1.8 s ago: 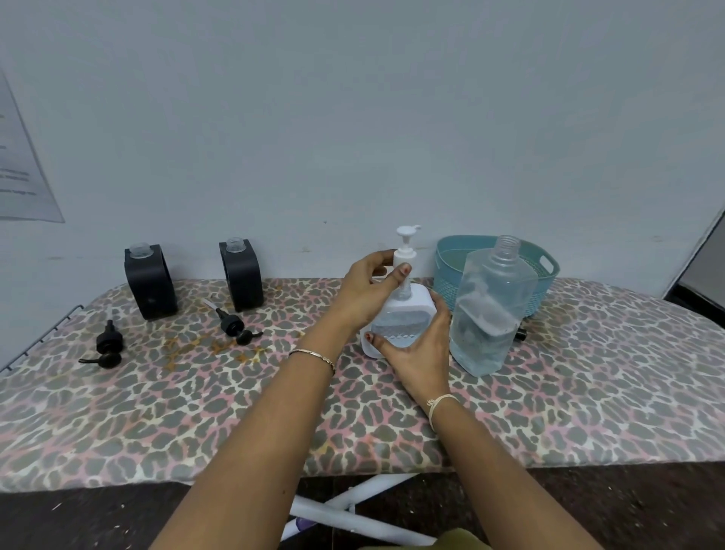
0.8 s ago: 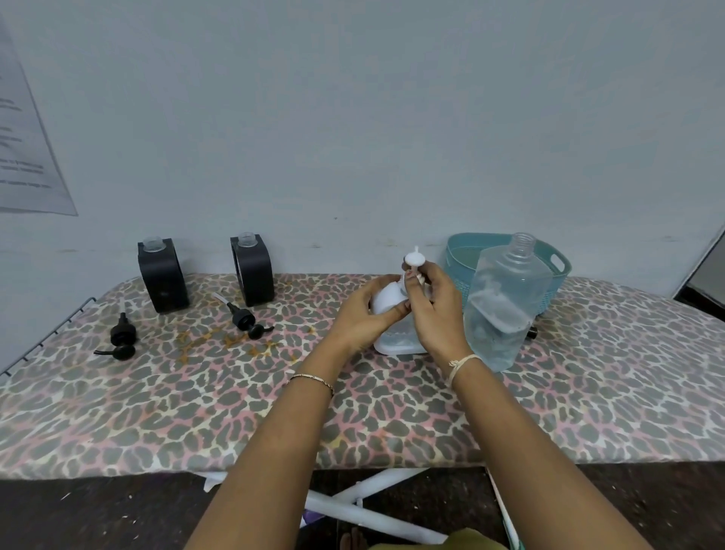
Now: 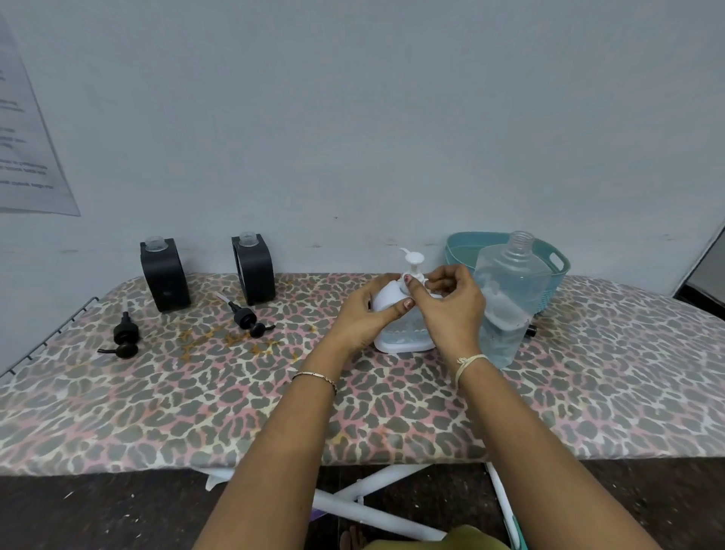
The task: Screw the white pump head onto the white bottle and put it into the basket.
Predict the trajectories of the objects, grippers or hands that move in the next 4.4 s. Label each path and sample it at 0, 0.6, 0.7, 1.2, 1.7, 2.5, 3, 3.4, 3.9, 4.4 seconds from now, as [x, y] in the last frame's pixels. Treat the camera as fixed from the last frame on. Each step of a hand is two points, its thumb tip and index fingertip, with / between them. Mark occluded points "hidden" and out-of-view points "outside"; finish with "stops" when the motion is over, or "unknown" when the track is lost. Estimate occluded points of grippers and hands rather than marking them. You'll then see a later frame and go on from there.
white pump head: [415, 271] [415, 272] [414, 272] [413, 271] [411, 271] [421, 269] [488, 274] [599, 266] [604, 215] [582, 180]
white square bottle: [404, 319] [404, 319] [403, 318] [402, 319] [403, 320] [411, 324] [476, 332] [568, 332] [568, 275] [548, 234]
large transparent bottle: [506, 302] [506, 302] [506, 302] [506, 302] [506, 302] [506, 302] [506, 302] [506, 302] [510, 301] [451, 282]
left hand: [412, 301]/[406, 279] [411, 300]/[406, 276] [411, 298]/[405, 275] [409, 302]/[401, 274] [409, 309]/[398, 277] [412, 316]/[407, 282] [480, 330]/[473, 278] [499, 293]/[467, 260] [542, 323]/[483, 265] [481, 298]/[428, 251]
right hand: [408, 276]/[429, 273] [403, 273]/[410, 265] [412, 271]/[407, 262] [401, 280]/[413, 270] [402, 279]/[408, 269] [405, 285]/[417, 268] [493, 330]/[507, 302] [608, 317]/[624, 298] [598, 245]/[635, 224] [567, 199]/[591, 195]

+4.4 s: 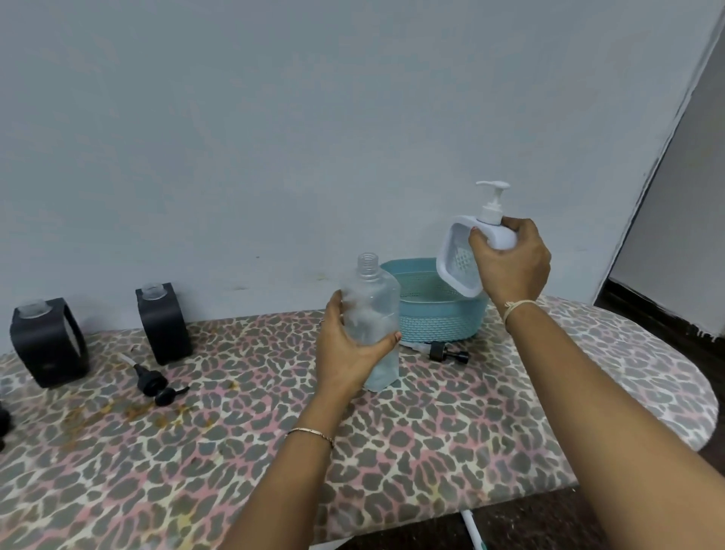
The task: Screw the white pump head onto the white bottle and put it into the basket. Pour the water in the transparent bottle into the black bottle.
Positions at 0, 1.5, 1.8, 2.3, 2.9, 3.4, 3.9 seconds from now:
white pump head: [493, 204] [462, 258] stops
white square bottle: [472, 256] [455, 288] stops
large transparent bottle: [370, 322] [352, 321] [326, 323] stops
black square bottle: [164, 323] [164, 323] [164, 323] [164, 323] [162, 314] [177, 312] [233, 354]
left hand: [403, 334]/[348, 288] [381, 333]/[322, 289] [357, 334]/[294, 292] [305, 352]/[241, 303] [198, 316]/[135, 305] [186, 314]/[168, 307] [220, 361]/[204, 337]
right hand: [474, 227]/[497, 221] [429, 274]/[452, 261] [370, 306]/[386, 288] [295, 348]/[300, 332] [205, 350]/[204, 323] [214, 357]/[217, 328] [254, 389]/[257, 347]

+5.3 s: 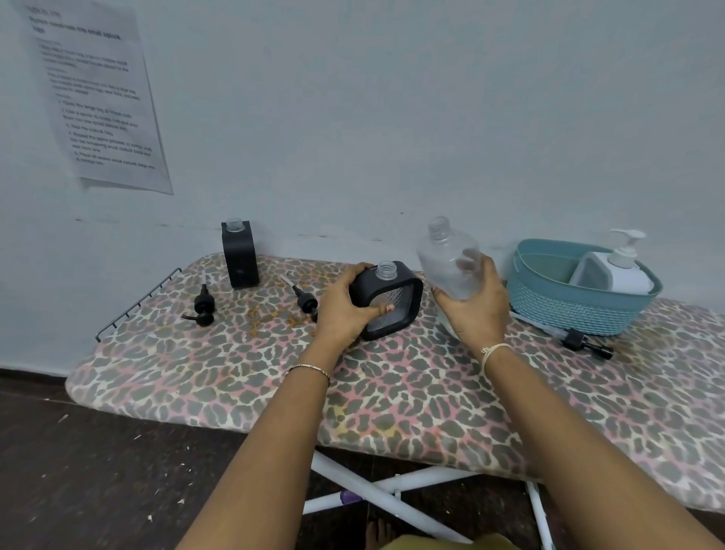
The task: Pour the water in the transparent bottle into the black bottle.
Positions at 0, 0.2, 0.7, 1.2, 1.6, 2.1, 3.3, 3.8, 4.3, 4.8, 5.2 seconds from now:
large transparent bottle: [457, 276] [458, 264] [473, 266] [474, 261] stops
right hand: [433, 286]/[465, 254] [446, 282]/[462, 236] [476, 285]/[453, 236] [480, 278]/[450, 231] [475, 281]/[446, 231] [477, 281]/[446, 231] stops

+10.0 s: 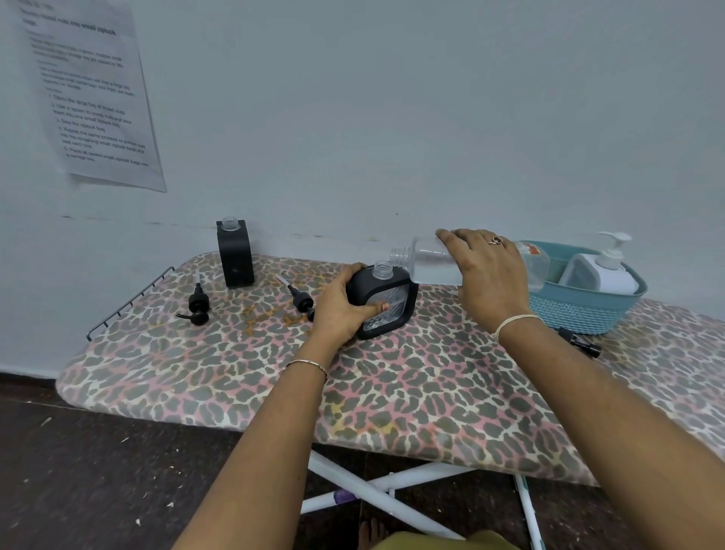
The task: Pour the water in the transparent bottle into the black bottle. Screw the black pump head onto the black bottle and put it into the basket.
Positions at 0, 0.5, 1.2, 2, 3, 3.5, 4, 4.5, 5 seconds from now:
large transparent bottle: [472, 263] [473, 261] [474, 259] [475, 266] [475, 281] stops
black pump head: [304, 302] [304, 302] [304, 302] [304, 302] [304, 302] [304, 302] [303, 310] [320, 274] [349, 185]
left hand: [387, 306]/[367, 268] [387, 306]/[366, 266] [387, 307]/[366, 267] [388, 306]/[366, 267] [388, 306]/[369, 266] [373, 296]/[322, 261] [287, 311]/[318, 281] [312, 286]/[325, 260] [353, 186]/[353, 174]
right hand: [480, 282]/[449, 236] [480, 280]/[449, 235] [483, 273]/[450, 233] [479, 287]/[453, 236] [445, 286]/[495, 270] [383, 318]/[455, 285] [345, 328]/[428, 284] [348, 328]/[422, 283] [352, 329]/[423, 286]

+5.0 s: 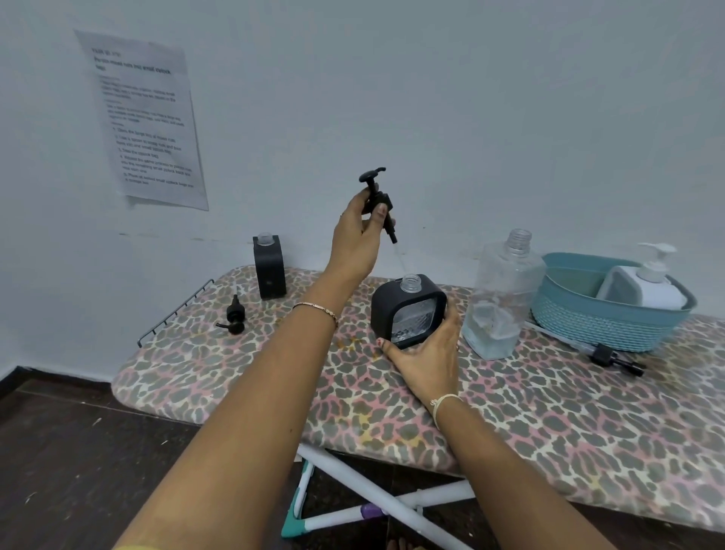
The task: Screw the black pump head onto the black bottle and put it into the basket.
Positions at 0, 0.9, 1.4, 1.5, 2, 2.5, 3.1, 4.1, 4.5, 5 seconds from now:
black pump head: [377, 202] [417, 267] [415, 270] [415, 270] [414, 272] [416, 270] [415, 270] [415, 271] [415, 270] [420, 272]
left hand: [382, 203]/[381, 191] [429, 276]/[414, 261] [415, 279]/[404, 266] [426, 275]/[406, 269] [398, 275]/[405, 264] [435, 281]/[410, 268] [433, 275]/[412, 272] [427, 280]/[411, 268] [426, 282]/[411, 268] [437, 280]/[410, 283]
right hand: [380, 341]/[451, 299] [381, 340]/[448, 299] [381, 341]/[449, 299] [381, 340]/[449, 299] [383, 342]/[449, 301] [382, 341]/[448, 299] [381, 343]/[446, 299] [381, 339]/[446, 297] [382, 338]/[445, 297] [380, 348]/[433, 299]

